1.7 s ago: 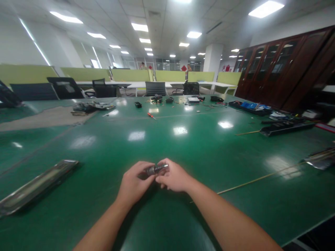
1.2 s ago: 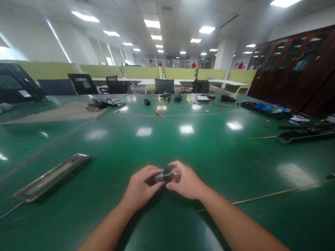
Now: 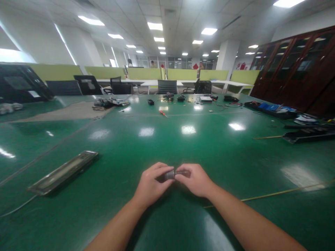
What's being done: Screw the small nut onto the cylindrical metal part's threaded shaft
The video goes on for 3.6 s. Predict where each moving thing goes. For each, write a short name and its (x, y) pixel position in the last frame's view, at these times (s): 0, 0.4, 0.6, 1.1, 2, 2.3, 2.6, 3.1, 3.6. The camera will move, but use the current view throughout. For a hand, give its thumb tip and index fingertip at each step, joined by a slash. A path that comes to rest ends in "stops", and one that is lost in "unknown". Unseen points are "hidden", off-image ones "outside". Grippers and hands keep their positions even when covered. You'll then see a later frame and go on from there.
right hand: (176, 176)/(174, 177) (176, 176)/(174, 176) (176, 176)/(175, 175) (177, 175)/(176, 174) (179, 172)/(178, 172) (180, 172)/(179, 172) (180, 172)/(179, 171) (182, 171)/(181, 171) (183, 170)/(183, 170)

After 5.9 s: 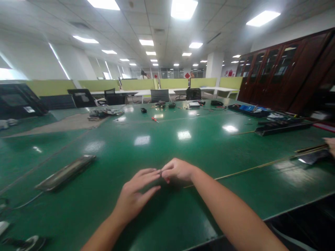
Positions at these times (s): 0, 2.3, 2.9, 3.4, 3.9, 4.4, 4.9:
cylindrical metal part with threaded shaft: (160, 172) (110, 166) (156, 167) (158, 168) stops
left hand: (156, 188)/(159, 176) (129, 165)/(124, 161) (158, 171)/(160, 163) (158, 171)/(159, 166) stops
right hand: (161, 177)/(162, 180) (159, 170)/(157, 168) (167, 170)/(163, 156) (164, 172)/(160, 167) (164, 172)/(160, 170) stops

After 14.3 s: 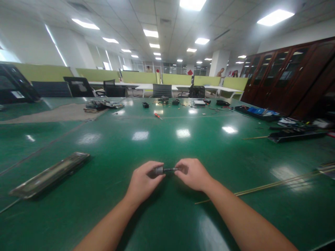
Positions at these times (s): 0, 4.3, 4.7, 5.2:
cylindrical metal part with threaded shaft: (161, 170) (101, 168) (166, 168) (171, 169)
left hand: (163, 174)/(164, 166) (125, 170)/(122, 161) (165, 171)/(168, 159) (169, 174)/(172, 166)
right hand: (177, 173)/(176, 171) (177, 179)/(174, 173) (175, 180)/(172, 164) (176, 178)/(177, 167)

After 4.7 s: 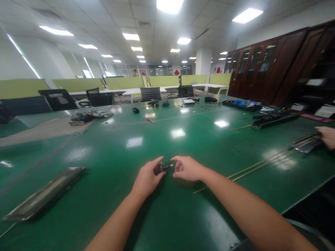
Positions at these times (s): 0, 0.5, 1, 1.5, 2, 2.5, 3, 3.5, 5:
left hand: (164, 171)/(165, 159) (167, 173)/(169, 165) (169, 172)/(170, 165) (170, 173)/(170, 167) (170, 172)/(169, 166) (168, 172)/(168, 165) (168, 172)/(168, 165) (168, 171)/(168, 164) (167, 169)/(167, 163)
right hand: (174, 177)/(169, 163) (174, 175)/(174, 165) (175, 174)/(171, 167) (174, 172)/(170, 170) (173, 170)/(170, 169) (173, 170)/(171, 168) (173, 169)/(171, 168) stops

